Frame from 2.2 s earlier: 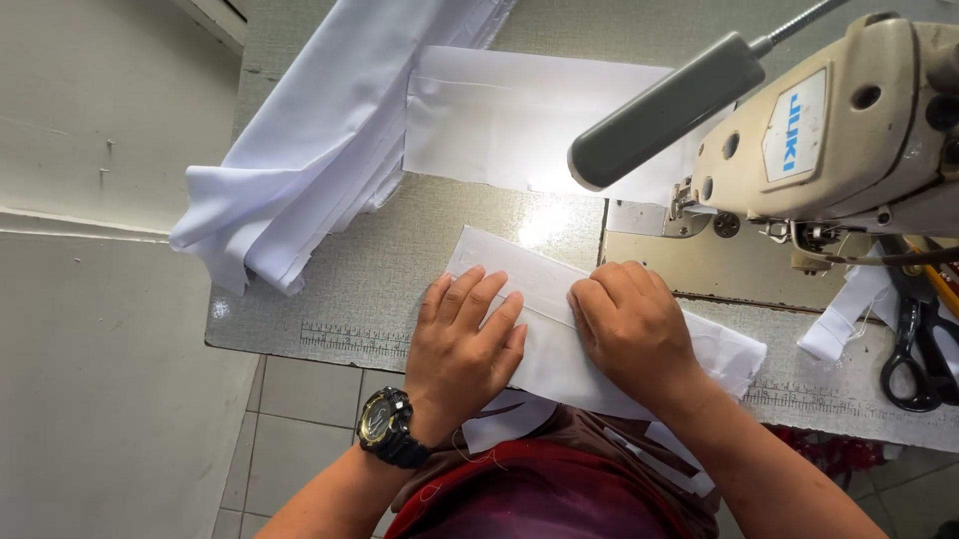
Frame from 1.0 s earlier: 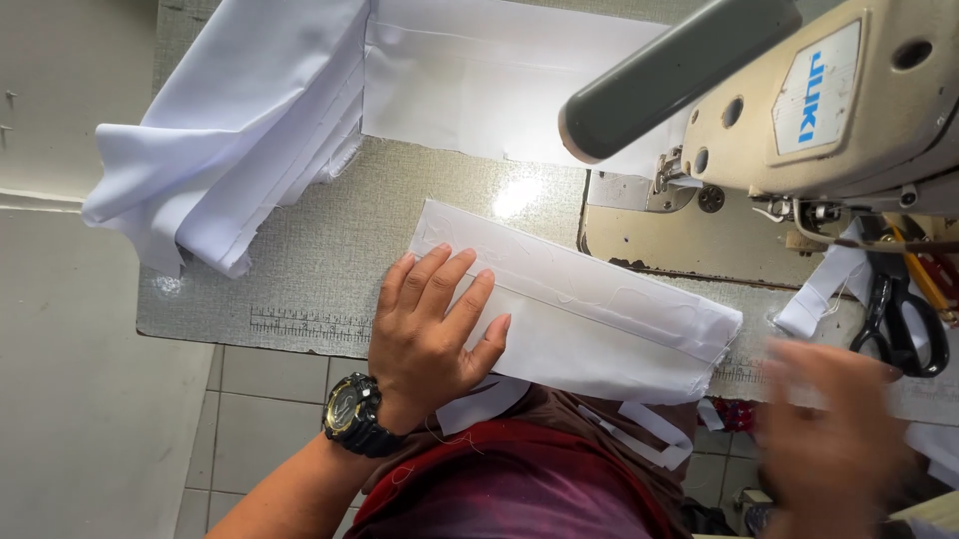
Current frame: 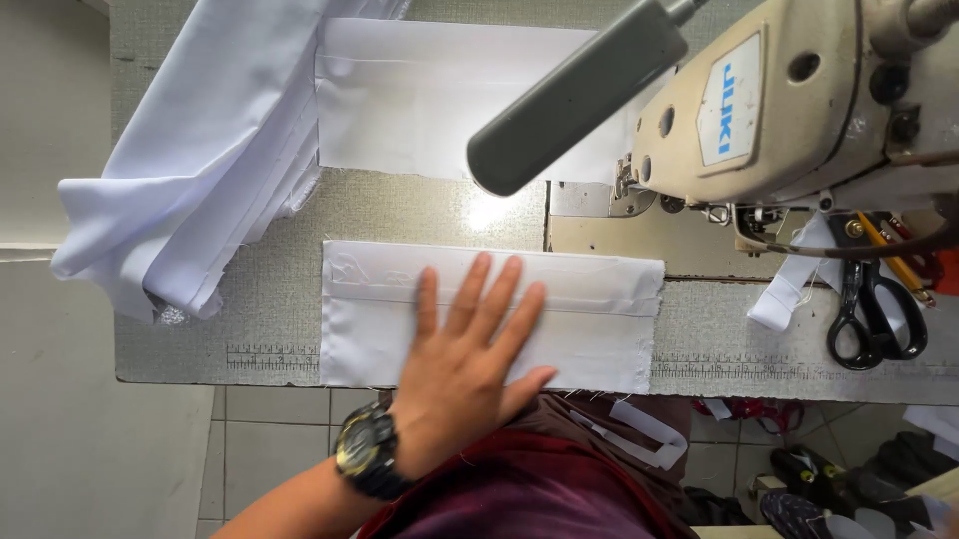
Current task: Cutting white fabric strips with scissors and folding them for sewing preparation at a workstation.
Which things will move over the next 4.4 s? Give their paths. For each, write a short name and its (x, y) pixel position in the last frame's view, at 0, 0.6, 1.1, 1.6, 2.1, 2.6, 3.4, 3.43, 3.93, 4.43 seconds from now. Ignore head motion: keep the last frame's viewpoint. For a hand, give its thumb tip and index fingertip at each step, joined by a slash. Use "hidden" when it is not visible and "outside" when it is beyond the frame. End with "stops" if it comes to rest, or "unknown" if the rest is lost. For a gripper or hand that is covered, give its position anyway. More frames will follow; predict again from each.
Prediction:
white hemmed fabric panel with loose threads: (491, 316) (496, 323) (491, 321) (509, 327) (508, 320) (496, 295) (499, 291) (500, 291) (497, 269) (491, 253)
left hand: (551, 369)/(537, 289) (574, 307)/(580, 259) (572, 303)/(577, 258) (485, 339)/(434, 247) (543, 375)/(507, 267) (568, 371)/(552, 258) (609, 352)/(613, 259) (609, 352)/(613, 259) (607, 335)/(617, 237) (606, 316)/(618, 224)
right hand: (890, 385)/(898, 378) (592, 371)/(594, 354) (597, 342)/(603, 307) (609, 324)/(625, 281) (609, 315)/(627, 273) (597, 295)/(617, 249) (617, 322)/(623, 304) (617, 321)/(623, 305) (618, 262)/(627, 229) (619, 244)/(627, 210)

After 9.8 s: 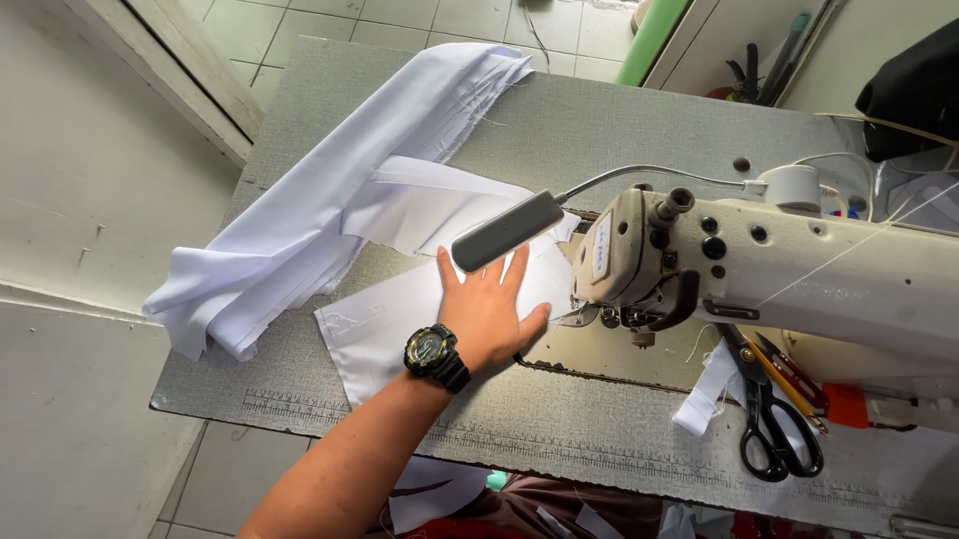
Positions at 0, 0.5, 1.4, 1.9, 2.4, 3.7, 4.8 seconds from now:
white hemmed fabric panel with loose threads: (435, 311) (427, 325) (477, 423) (462, 430) (408, 381) (405, 384) (401, 386)
white hemmed fabric panel: (450, 207) (441, 210) (415, 299) (409, 303) (492, 339) (513, 330) (508, 332)
large black tailor's scissors: (757, 392) (757, 392) (748, 407) (582, 482) outside outside outside
left hand: (547, 305)/(522, 250) (533, 296)/(512, 246) (483, 413)/(483, 381) (462, 435)/(454, 395) (476, 478)/(480, 476) (506, 456)/(522, 411) (505, 458)/(522, 409)

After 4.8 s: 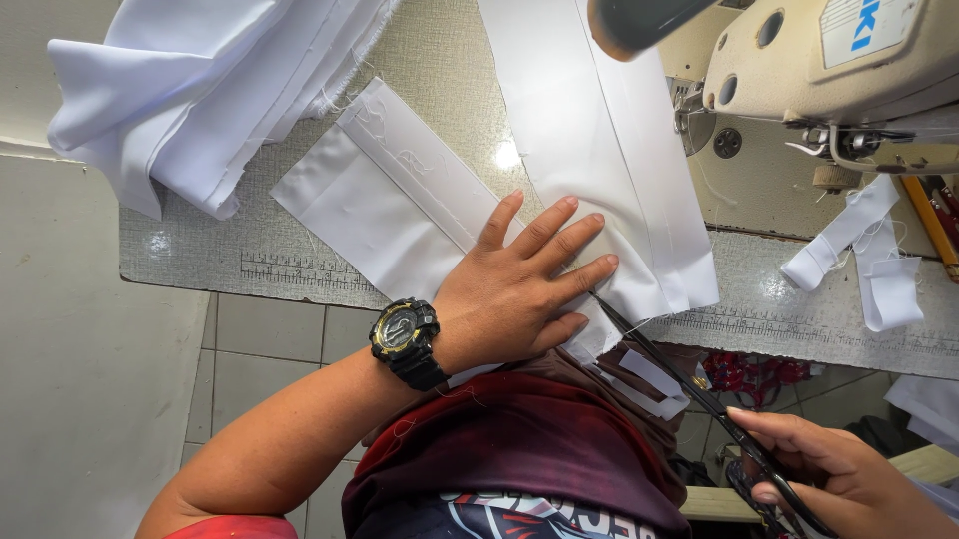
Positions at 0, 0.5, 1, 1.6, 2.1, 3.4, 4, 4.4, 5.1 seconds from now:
white hemmed fabric panel with loose threads: (442, 237) (426, 252) (387, 266) (352, 267) (417, 235) (424, 253) (422, 270) (403, 277) (407, 274)
white hemmed fabric panel: (599, 157) (614, 150) (636, 180) (702, 208) (841, 237) stops
large black tailor's scissors: (712, 407) (765, 378) (878, 382) (742, 370) (715, 386) (602, 361) (594, 348) (602, 338) (588, 349)
left hand: (581, 319)/(609, 263) (550, 297)/(551, 282) (462, 252)/(452, 203) (410, 261)/(408, 227) (477, 219)/(471, 175) (492, 250)/(485, 207) (498, 276)/(493, 234) (499, 287)/(493, 245) (518, 226)/(509, 244)
right hand: (758, 490)/(728, 413) (779, 458)/(781, 383) (892, 466)/(857, 433) (740, 471)/(756, 388) (737, 498)/(741, 411) (591, 459)/(612, 372) (579, 440)/(600, 356) (586, 429)/(617, 345) (613, 443)/(603, 364)

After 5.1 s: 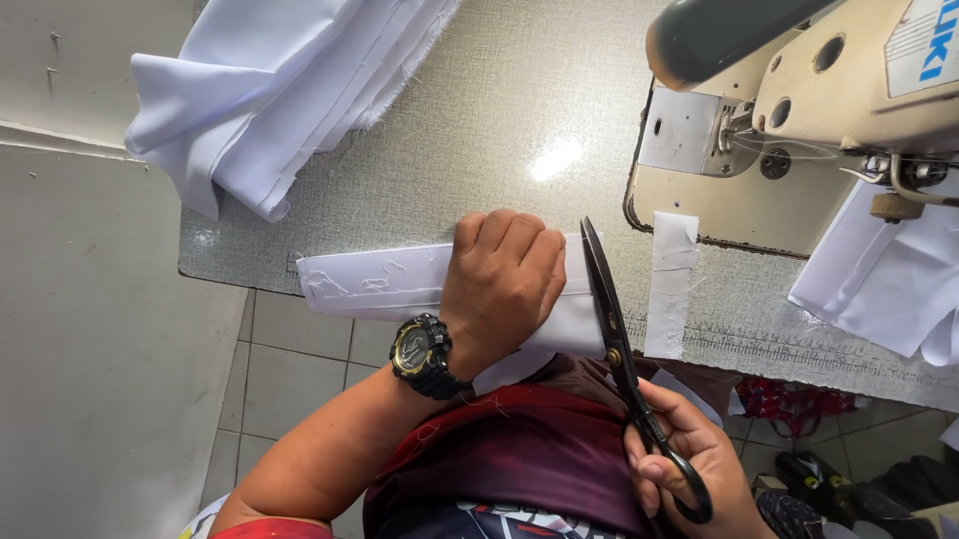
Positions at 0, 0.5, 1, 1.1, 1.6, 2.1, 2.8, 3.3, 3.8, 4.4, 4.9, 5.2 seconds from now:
white hemmed fabric panel with loose threads: (457, 287) (453, 297) (592, 141) (609, 139) (590, 229) (647, 255) (532, 133) stops
white hemmed fabric panel: (887, 273) (887, 273) (887, 273) (887, 273) (887, 273) (887, 273) (887, 273) (812, 293) (664, 300) (545, 274) (541, 247) (537, 255)
large black tailor's scissors: (622, 367) (619, 398) (715, 367) (763, 379) (734, 408) (785, 394) (873, 369) (936, 426) (795, 385) (916, 370) (731, 473) (688, 421)
narrow white fabric offcut: (671, 284) (671, 284) (671, 284) (671, 284) (671, 284) (671, 284) (671, 284) (671, 284) (671, 284) outside (944, 230) (944, 230)
left hand: (559, 242)/(549, 259) (537, 236)/(533, 236) (537, 186)/(528, 125) (547, 185)/(540, 127) (568, 336)/(565, 284) (576, 327)/(547, 305) (705, 329)/(719, 288) (731, 404)/(692, 371) (669, 354)/(661, 333) (574, 302)/(561, 293) (626, 258)/(632, 216) (628, 272)/(633, 232)
right hand: (644, 464)/(636, 383) (624, 498)/(638, 402) (694, 464)/(736, 378) (727, 473)/(782, 394) (719, 507)/(753, 423) (756, 493)/(806, 408) (815, 455)/(885, 386) (873, 507)/(944, 450) (764, 491)/(807, 403) (843, 449)/(922, 384) outside/(747, 497) (677, 528)/(703, 443)

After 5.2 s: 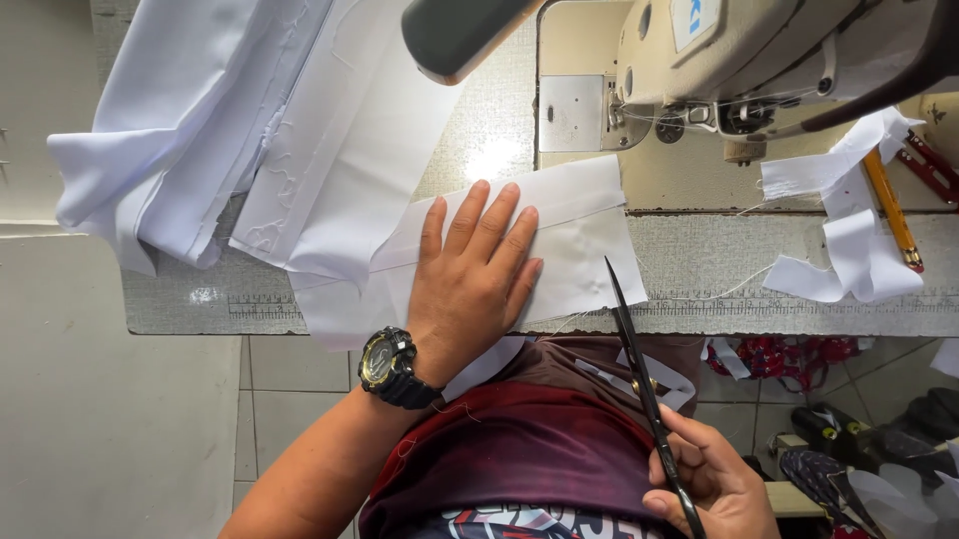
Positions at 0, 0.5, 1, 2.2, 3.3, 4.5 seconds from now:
white hemmed fabric panel: (472, 255) (471, 257) (476, 281) (473, 294) (577, 271) (577, 306)
large black tailor's scissors: (644, 389) (639, 387) (626, 366) (617, 354) (811, 218) (850, 267)
left hand: (537, 255)/(533, 216) (535, 262)/(533, 222) (541, 285)/(539, 248) (542, 299)/(540, 262) (554, 281)/(524, 295) (524, 387)/(543, 331)
right hand: (646, 497)/(662, 409) (635, 492)/(655, 403) (621, 467)/(646, 383) (608, 450)/(636, 367) (781, 311)/(815, 232) (580, 368)/(615, 287)

